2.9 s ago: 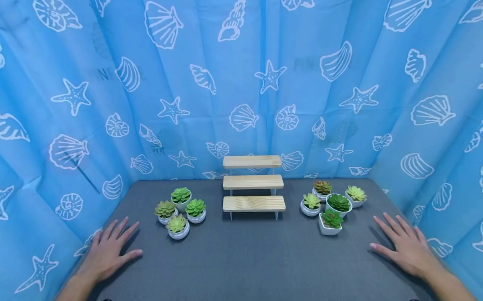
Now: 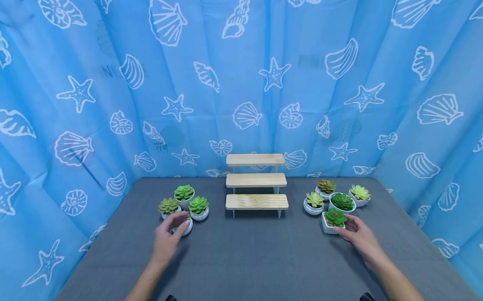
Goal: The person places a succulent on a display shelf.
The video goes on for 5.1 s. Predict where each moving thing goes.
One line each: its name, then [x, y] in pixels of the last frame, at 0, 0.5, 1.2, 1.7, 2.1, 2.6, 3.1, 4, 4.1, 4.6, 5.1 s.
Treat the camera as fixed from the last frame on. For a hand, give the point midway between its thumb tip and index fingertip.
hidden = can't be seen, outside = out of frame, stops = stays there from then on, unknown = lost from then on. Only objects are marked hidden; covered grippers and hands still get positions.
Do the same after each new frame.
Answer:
green succulent in square white pot: [334, 221] [334, 221] [333, 222] [331, 221] [331, 221] [330, 222] [330, 224] [327, 224] [325, 223] [317, 213] [306, 199]
left hand: [192, 217] [207, 214] [227, 209] [231, 206] [233, 200] stops
right hand: [344, 220] [342, 220] [342, 220] [340, 219] [339, 219] [338, 221] [337, 222] [335, 223] [332, 222] [327, 212] [315, 196]

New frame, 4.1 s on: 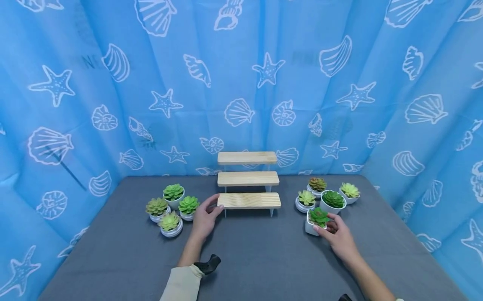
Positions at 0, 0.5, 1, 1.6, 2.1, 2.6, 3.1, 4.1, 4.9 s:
green succulent in square white pot: [317, 221] [310, 211] [299, 198] [288, 171] [282, 154] [272, 148] stops
right hand: [324, 220] [319, 210] [308, 194] [296, 168] [290, 151] [279, 145] [277, 145] [278, 144] [286, 155]

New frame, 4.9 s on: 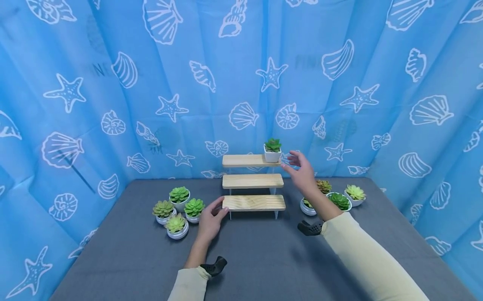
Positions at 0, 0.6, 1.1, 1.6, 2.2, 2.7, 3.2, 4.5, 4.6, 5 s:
pale green succulent in ribbed round pot: [306, 207] [306, 207] [306, 207] [306, 207] [306, 207] [306, 207] [306, 207] [302, 201] [302, 199] [299, 185]
right hand: [290, 157] [297, 179] [300, 194] [308, 207] [321, 212] [325, 208] [319, 206] [310, 199] [310, 196] [309, 183]

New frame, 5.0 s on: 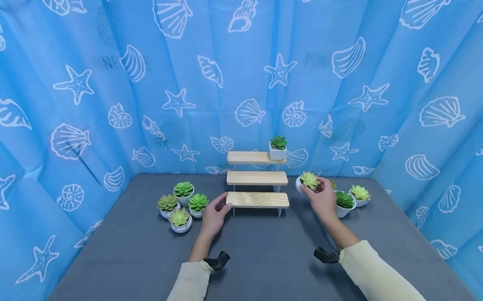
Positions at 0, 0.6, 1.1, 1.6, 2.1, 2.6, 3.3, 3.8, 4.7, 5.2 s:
pale green succulent in ribbed round pot: [307, 183] [289, 173] [278, 172] [269, 172] [261, 172] stops
right hand: [314, 182] [296, 171] [283, 171] [275, 172] [267, 172] [264, 172] [264, 170] [263, 170] [266, 170] [282, 176]

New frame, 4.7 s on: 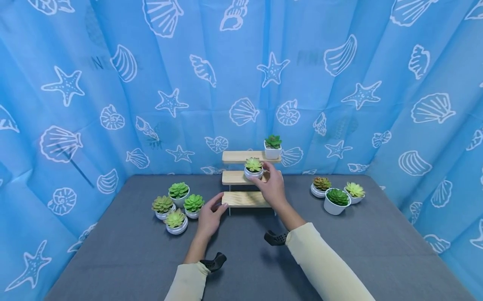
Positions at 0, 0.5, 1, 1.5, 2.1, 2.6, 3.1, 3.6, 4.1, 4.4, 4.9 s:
dark green succulent in tall round pot: [337, 201] [337, 201] [337, 201] [337, 201] [337, 201] [337, 201] [337, 201] [337, 201] [336, 201] [331, 201] [318, 197]
right hand: [261, 169] [277, 175] [286, 188] [301, 205] [322, 212] [347, 204] [352, 200] [347, 199] [346, 198] [342, 197] [329, 193]

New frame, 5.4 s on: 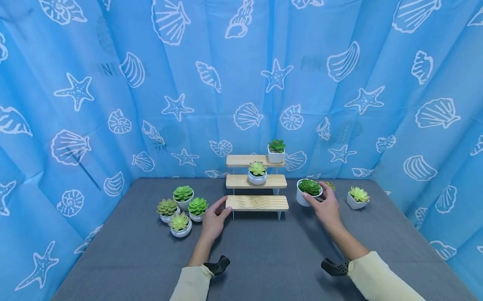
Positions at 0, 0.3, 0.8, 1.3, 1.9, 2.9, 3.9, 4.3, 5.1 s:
dark green succulent in tall round pot: [308, 192] [299, 186] [296, 180] [292, 177] [289, 175] [284, 174] [279, 173] stops
right hand: [317, 188] [308, 182] [305, 175] [302, 172] [298, 170] [292, 169] [289, 172] [296, 184] [317, 197]

